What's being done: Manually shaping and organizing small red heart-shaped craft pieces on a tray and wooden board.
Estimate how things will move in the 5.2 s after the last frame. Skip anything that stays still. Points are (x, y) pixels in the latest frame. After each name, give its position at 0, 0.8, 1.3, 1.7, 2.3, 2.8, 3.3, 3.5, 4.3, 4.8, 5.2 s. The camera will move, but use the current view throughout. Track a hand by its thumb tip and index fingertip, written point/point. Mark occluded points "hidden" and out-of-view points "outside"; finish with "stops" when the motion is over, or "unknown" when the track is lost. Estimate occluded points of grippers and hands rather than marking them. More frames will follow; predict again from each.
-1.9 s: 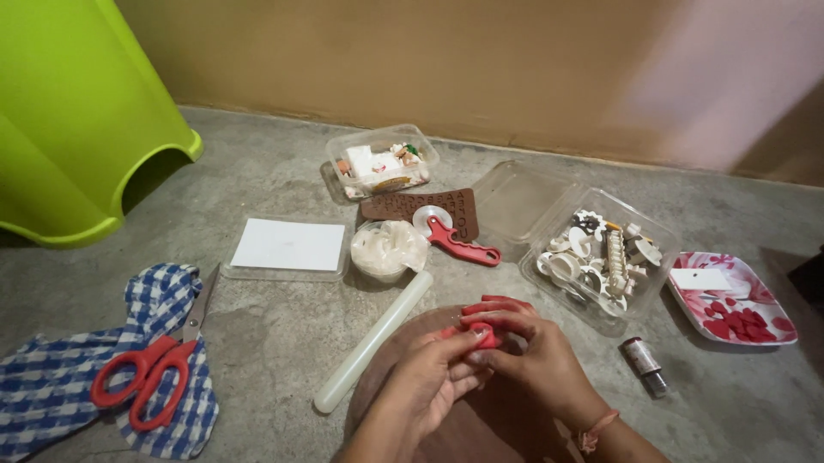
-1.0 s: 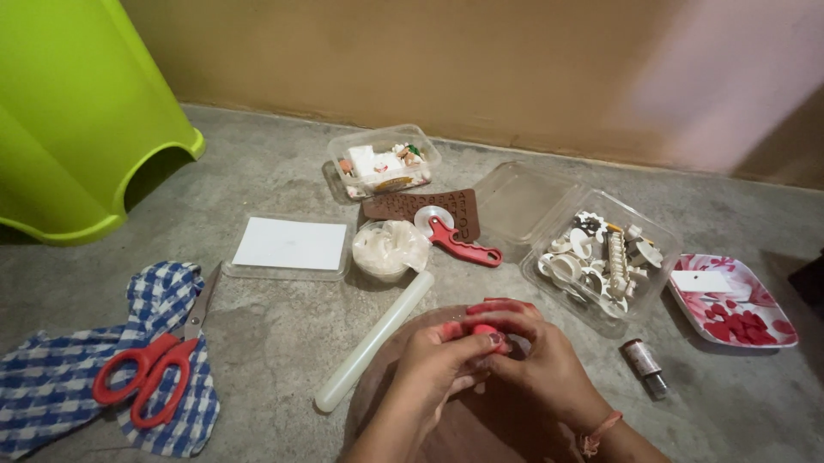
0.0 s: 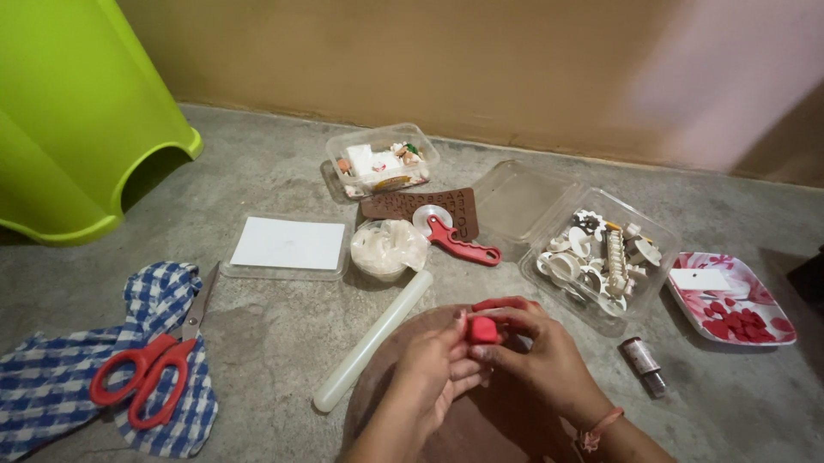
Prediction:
red clay lump: (483, 331) (482, 339) (500, 327) stops
small metal cutter: hidden hidden hidden hidden (607, 444) (607, 444) (607, 444) (607, 444) (600, 452) (583, 407) (570, 375)
left hand: (459, 317)/(479, 329) (477, 333)/(478, 332) (429, 290)/(448, 301) (422, 288)/(438, 284) (434, 288)/(453, 279) (460, 300)/(478, 293) (508, 329)/(507, 320) (520, 346)/(517, 336) (523, 366)/(519, 358) outside/(562, 437) (547, 450)/(544, 444)
right hand: (479, 352)/(476, 321) (476, 358)/(471, 323) (496, 344)/(499, 316) (502, 327)/(510, 299) (540, 323)/(549, 299) (547, 357)/(563, 349) (574, 435)/(576, 391) (587, 460)/(579, 402) outside/(589, 431) (574, 405)/(572, 405) (567, 345)/(558, 357)

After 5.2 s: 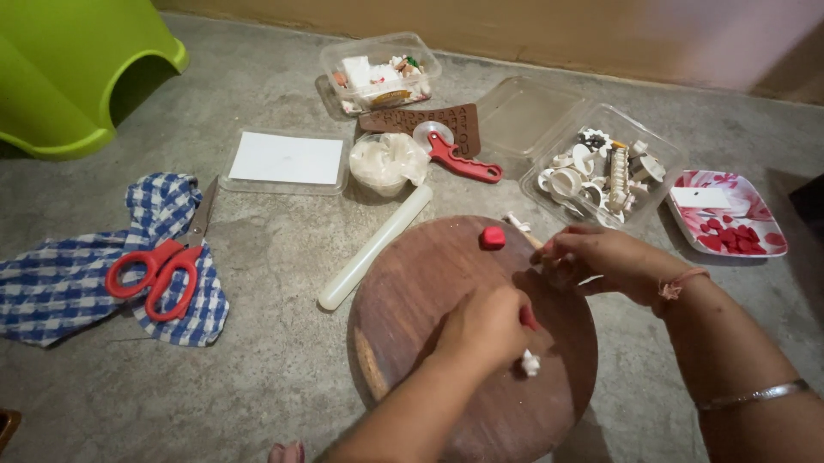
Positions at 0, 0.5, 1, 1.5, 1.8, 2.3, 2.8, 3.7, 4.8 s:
small food colouring bottle: (634, 252) (634, 252) (634, 252) (634, 252) (634, 252) (634, 252) (634, 252) hidden (626, 238)
white plunger cutter: (529, 363) (482, 288) (519, 218) hidden hidden hidden hidden hidden hidden
small metal cutter: (556, 271) (503, 280) hidden hidden hidden hidden hidden hidden hidden
left hand: (528, 330)/(526, 326) (476, 275)/(481, 268) (491, 220)/(490, 218) (612, 149)/(581, 155) (604, 143)/(578, 158) (589, 158)/(570, 170) (570, 151)/(554, 160) (561, 157)/(553, 169) (550, 176)/(541, 183)
right hand: (556, 244)/(547, 257) (517, 261)/(509, 269) (531, 217)/(524, 222) (620, 170)/(599, 159) (640, 160)/(625, 156) (623, 207)/(630, 193) (547, 219)/(555, 189) (585, 217)/(574, 210) (615, 239)/(636, 241)

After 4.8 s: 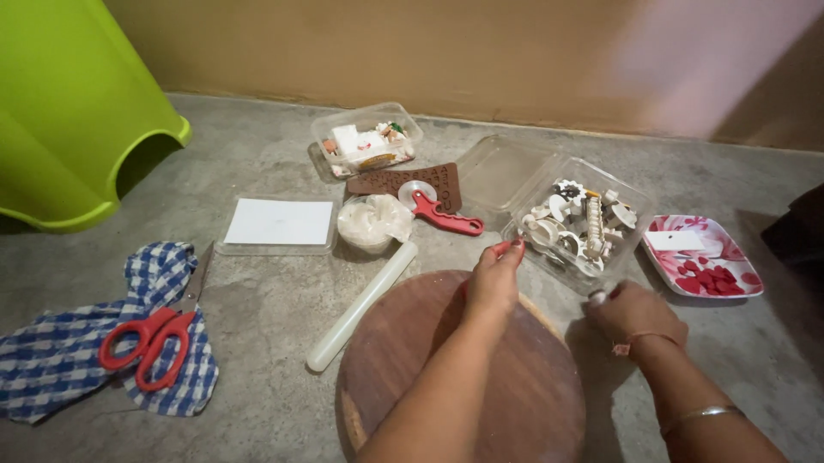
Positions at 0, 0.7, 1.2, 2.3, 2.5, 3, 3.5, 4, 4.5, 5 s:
pink floral tray: (700, 257) (700, 257) (700, 257) (700, 257) (700, 257) (700, 257) (700, 257) (700, 257) (696, 270) (712, 284)
small food colouring bottle: (599, 301) (489, 276) (499, 264) (554, 254) (550, 277) (555, 281) (552, 290) stops
left hand: (519, 242)/(514, 247) (481, 258)/(483, 257) (508, 254)/(469, 255) (506, 231)/(456, 227) (480, 228)/(451, 235) (472, 245)/(449, 244) (509, 248)/(487, 245) (533, 243)/(515, 243) (515, 247)/(499, 247) (462, 234)/(454, 233)
right hand: (591, 299)/(613, 300) (475, 295)/(486, 230) (483, 285)/(499, 205) (530, 268)/(555, 242) (537, 286)/(553, 268) (537, 284)/(556, 267) (599, 275)/(642, 261) (619, 270)/(651, 279) (647, 295)/(649, 296) (656, 289)/(663, 291)

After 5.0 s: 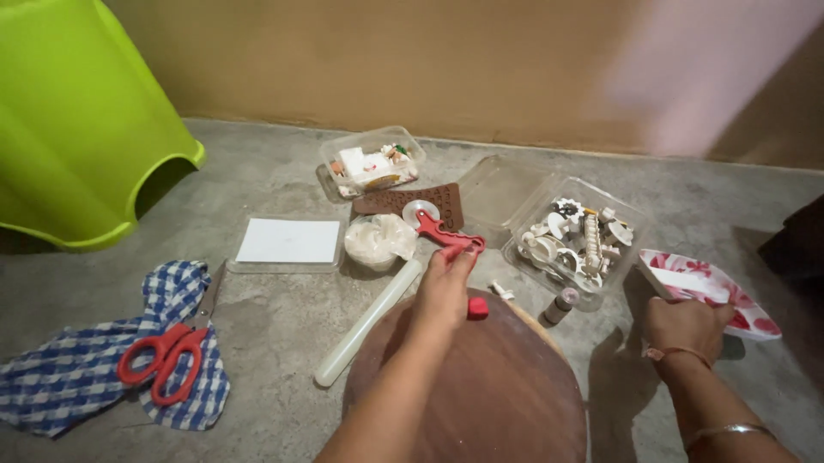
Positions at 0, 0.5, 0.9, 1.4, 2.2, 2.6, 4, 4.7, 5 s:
red clay lump: (476, 307) (476, 307) hidden hidden (517, 310) (511, 319) (496, 326) stops
pink floral tray: (709, 296) (620, 191) (435, 231) (404, 267) (419, 320) (422, 327) (390, 325) (403, 321) (398, 323)
large red clay heart: hidden hidden hidden (433, 299) (411, 358) (414, 365) (407, 372) stops
small red clay heart: hidden hidden hidden hidden (424, 327) (426, 332) hidden hidden (387, 341)
left hand: (470, 250)/(462, 249) (463, 251)/(459, 254) (410, 266)/(405, 262) (391, 295)/(375, 290) (373, 316)/(380, 315) (375, 330)/(370, 326) (352, 271)/(360, 281) (350, 259)/(375, 278) (348, 260)/(367, 277)
right hand: (661, 302)/(668, 304) (572, 245)/(594, 235) (434, 313)/(447, 288) (444, 325)/(446, 311) (516, 318)/(516, 298) (509, 335)/(511, 311) (401, 343)/(408, 330) (395, 345)/(389, 331) (427, 327)/(428, 314)

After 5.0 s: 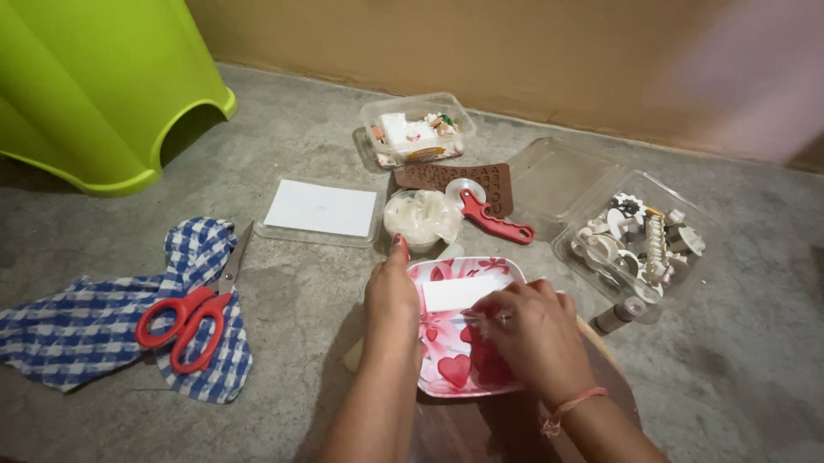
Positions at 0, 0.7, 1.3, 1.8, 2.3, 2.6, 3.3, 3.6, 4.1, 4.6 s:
right hand: (479, 322)/(480, 308) (457, 342)/(459, 323) (436, 340)/(436, 325) (455, 342)/(456, 324) (438, 343)/(434, 323) (443, 336)/(442, 315) (492, 320)/(494, 303) (489, 326)/(491, 312) (472, 368)/(473, 340) (457, 376)/(452, 344)

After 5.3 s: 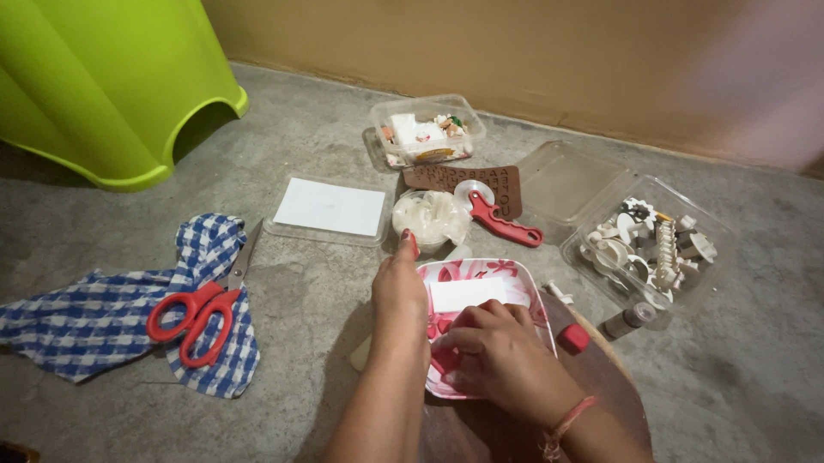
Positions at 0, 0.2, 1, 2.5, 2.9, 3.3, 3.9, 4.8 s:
right hand: (454, 382)/(438, 352) (468, 356)/(459, 328) (484, 371)/(483, 341) (494, 351)/(496, 336) (495, 341)/(503, 331) (491, 332)/(485, 323) (486, 339)/(490, 324) (503, 387)/(491, 356)

